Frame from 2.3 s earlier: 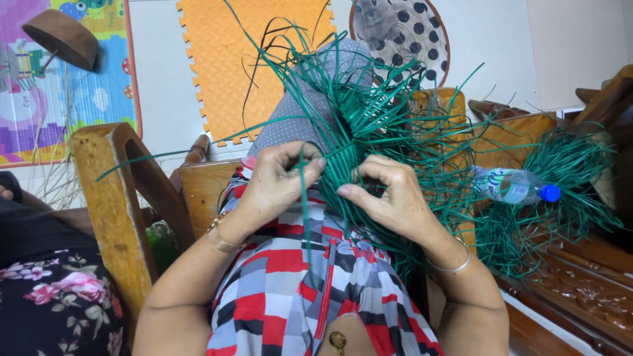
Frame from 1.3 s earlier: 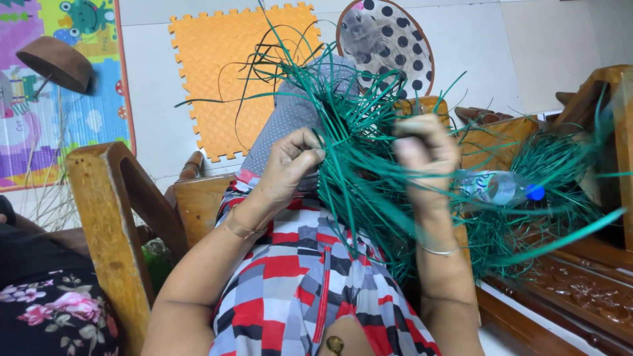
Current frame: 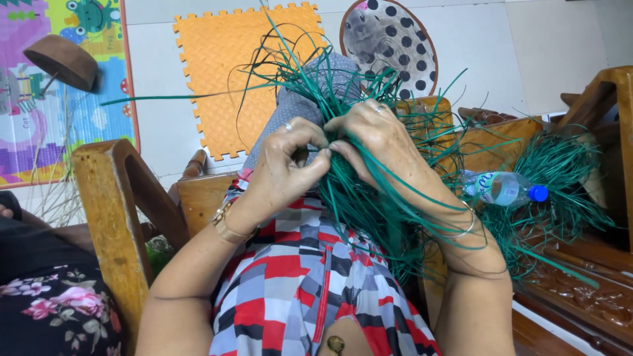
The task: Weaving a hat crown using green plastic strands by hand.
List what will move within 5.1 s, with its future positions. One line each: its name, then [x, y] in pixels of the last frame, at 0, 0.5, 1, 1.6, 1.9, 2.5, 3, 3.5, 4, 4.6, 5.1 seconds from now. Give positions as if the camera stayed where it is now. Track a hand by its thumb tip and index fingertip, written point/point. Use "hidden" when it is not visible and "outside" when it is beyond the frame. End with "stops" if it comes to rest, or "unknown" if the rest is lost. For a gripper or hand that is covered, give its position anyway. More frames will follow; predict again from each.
green woven hat crown with loose strands: [358, 163] [353, 166] [355, 167] [355, 164] [355, 167] [356, 169] [355, 168] [358, 167] [357, 166] [363, 170] [373, 174]
left hand: [329, 151]/[329, 152] [319, 149]/[326, 149] [323, 160]/[326, 162] [324, 161]/[329, 163] [328, 160]/[332, 161] [325, 156]/[331, 158] [331, 161]/[330, 157] [334, 156]/[333, 159] [333, 158]/[334, 162] [341, 159]/[345, 160] [346, 168]/[345, 162]
right hand: [333, 142]/[330, 138] [330, 146]/[327, 147] [330, 150]/[325, 151] [337, 173]/[332, 172] [329, 153]/[330, 148] [330, 170]/[329, 172] [329, 138]/[323, 142] [336, 152]/[331, 147] [346, 179]/[336, 170] [346, 160]/[343, 153] [361, 169]/[344, 149]

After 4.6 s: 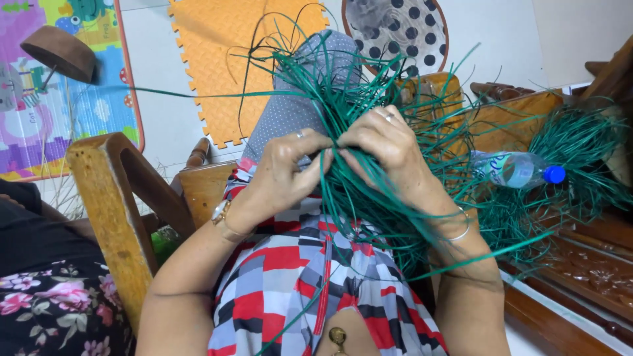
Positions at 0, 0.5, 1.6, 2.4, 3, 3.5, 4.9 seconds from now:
left hand: [334, 150]/[338, 151] [341, 158]/[341, 153] [347, 159]/[343, 151] [341, 154]/[347, 152] [345, 156]/[339, 154] [338, 149]/[345, 150] [352, 155]/[350, 153]
right hand: [339, 152]/[336, 144] [351, 163]/[335, 141] [353, 145]/[346, 147] [351, 167]/[345, 161] [345, 140]/[337, 136] [349, 167]/[345, 165] [351, 143]/[348, 151]

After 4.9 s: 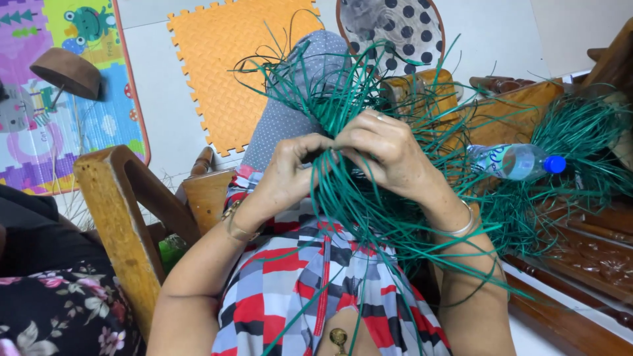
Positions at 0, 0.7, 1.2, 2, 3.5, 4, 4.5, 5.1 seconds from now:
green woven hat crown with loose strands: [354, 163] [356, 163] [348, 160] [333, 157] [312, 150] [299, 149] [307, 153] [317, 151]
left hand: [342, 156]/[340, 154] [339, 154]/[337, 152] [331, 151]/[326, 154] [318, 151]/[316, 155] [285, 137]/[281, 152] [267, 132]/[261, 149] [290, 145]/[284, 151] [302, 129]/[295, 154]
right hand: [339, 144]/[336, 152] [332, 148]/[330, 152] [339, 146]/[339, 144] [326, 167]/[326, 172] [376, 149]/[377, 145] [623, 111]/[618, 117] unknown

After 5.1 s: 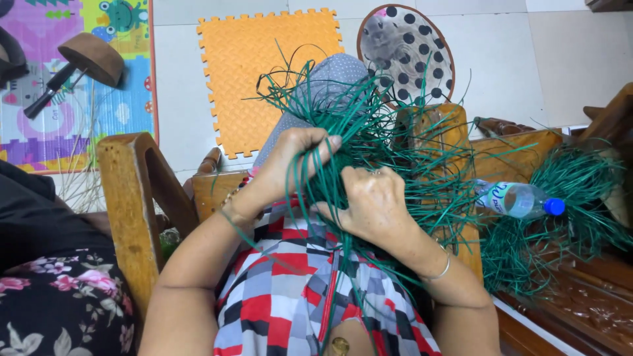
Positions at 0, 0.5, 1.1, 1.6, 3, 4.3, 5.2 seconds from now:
green woven hat crown with loose strands: [344, 160] [334, 174] [328, 172] [345, 170] [331, 172] [332, 173] [361, 169]
left hand: [335, 137]/[324, 160] [269, 40]/[271, 64] [308, 169]/[307, 163] [329, 167]/[329, 156] [300, 173]/[274, 182] [306, 162]/[302, 161] [238, 141]/[238, 118]
right hand: [320, 207]/[350, 193] [333, 222]/[358, 222] [325, 218]/[347, 218] [338, 157]/[342, 154] [329, 158]/[310, 143] [316, 161]/[318, 154] [358, 150]/[362, 145]

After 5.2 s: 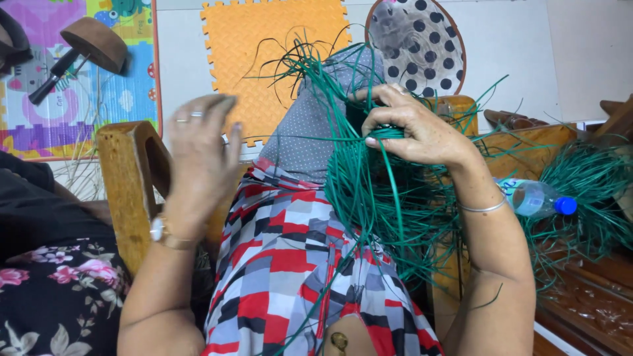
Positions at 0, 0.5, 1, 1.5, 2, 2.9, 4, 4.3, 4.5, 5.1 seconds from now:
green woven hat crown with loose strands: [364, 163] [352, 158] [343, 157] [352, 158] [350, 162] [344, 168] [343, 166] [337, 163] [335, 163] [348, 179]
left hand: [235, 132]/[236, 108] [324, 151]/[320, 166] [318, 152]/[314, 155] [334, 151]/[332, 149] [330, 154]/[334, 147] [316, 160]/[317, 166] [323, 161]/[324, 160] [319, 161]/[319, 166] [318, 157]/[315, 165] [324, 170]/[325, 171]
right hand: [361, 144]/[365, 138] [342, 136]/[355, 119] [306, 21]/outside [354, 172]/[353, 171] [357, 173]/[351, 138] [343, 162]/[332, 162] [311, 145]/[312, 142] [345, 118]/[345, 109] [351, 146]/[342, 107] [321, 172]/[327, 169]

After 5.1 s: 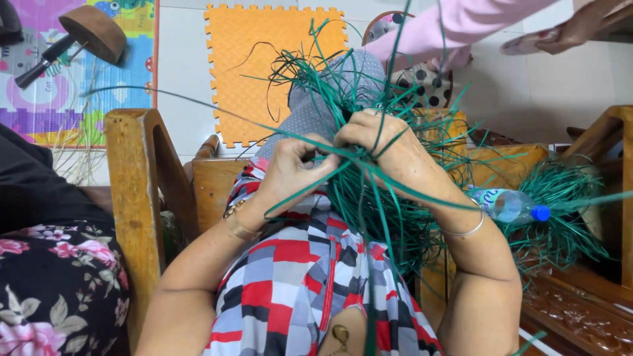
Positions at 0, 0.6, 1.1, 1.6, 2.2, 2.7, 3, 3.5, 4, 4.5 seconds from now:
green woven hat crown with loose strands: [361, 166] [360, 166] [370, 166] [371, 165] [377, 167] [377, 165] [376, 161] [377, 166] [379, 163] [384, 166]
left hand: [337, 158]/[338, 159] [335, 149]/[337, 158] [342, 157]/[342, 154] [346, 160]/[349, 153] [351, 159]/[352, 157] [355, 154]/[351, 159] [345, 149]/[347, 157] [351, 158]/[350, 158] [348, 149]/[349, 153] [361, 153]/[357, 154]
right hand: [339, 156]/[344, 155] [338, 148]/[339, 148] [352, 163]/[347, 164] [351, 152]/[355, 152] [366, 163]/[356, 155] [360, 148]/[358, 140] [360, 163]/[356, 161] [368, 157]/[359, 138] [374, 179]/[365, 165] [374, 143]/[367, 138]

